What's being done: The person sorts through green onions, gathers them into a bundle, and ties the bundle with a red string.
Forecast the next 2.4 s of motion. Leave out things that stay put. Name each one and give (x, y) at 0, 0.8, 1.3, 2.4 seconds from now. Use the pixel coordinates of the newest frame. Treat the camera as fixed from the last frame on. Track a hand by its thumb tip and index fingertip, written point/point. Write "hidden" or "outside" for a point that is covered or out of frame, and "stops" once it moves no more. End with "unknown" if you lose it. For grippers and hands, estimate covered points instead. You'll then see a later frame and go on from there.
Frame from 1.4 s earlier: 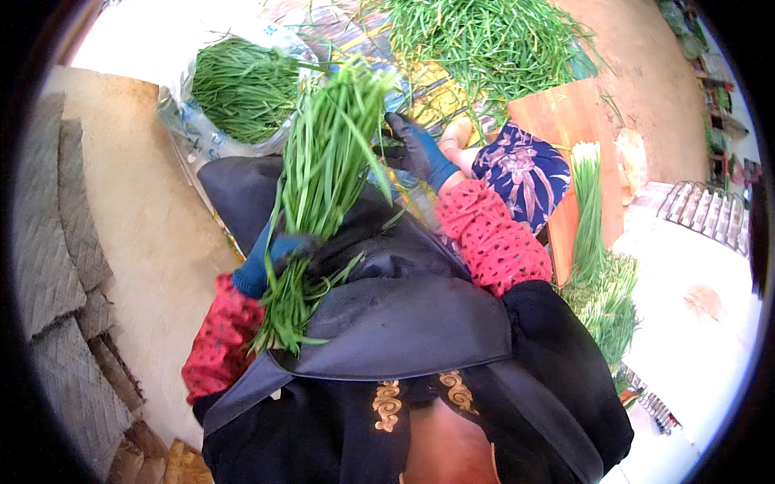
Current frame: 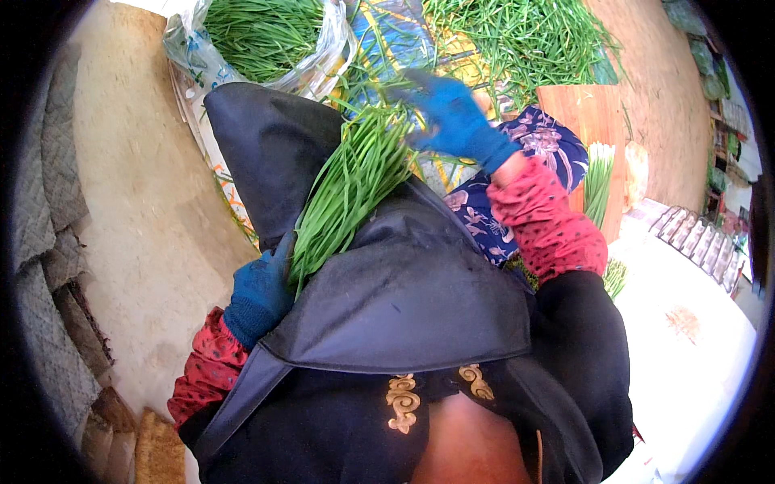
bunch of green onions: (343, 194) (332, 205) (336, 201) (319, 192)
left hand: (292, 283)/(288, 231) (261, 266)/(283, 217) (262, 271)/(284, 224) (268, 284)/(270, 254)
right hand: (413, 132)/(397, 97) (378, 136)/(373, 119) (448, 98)/(454, 92) (397, 116)/(385, 105)

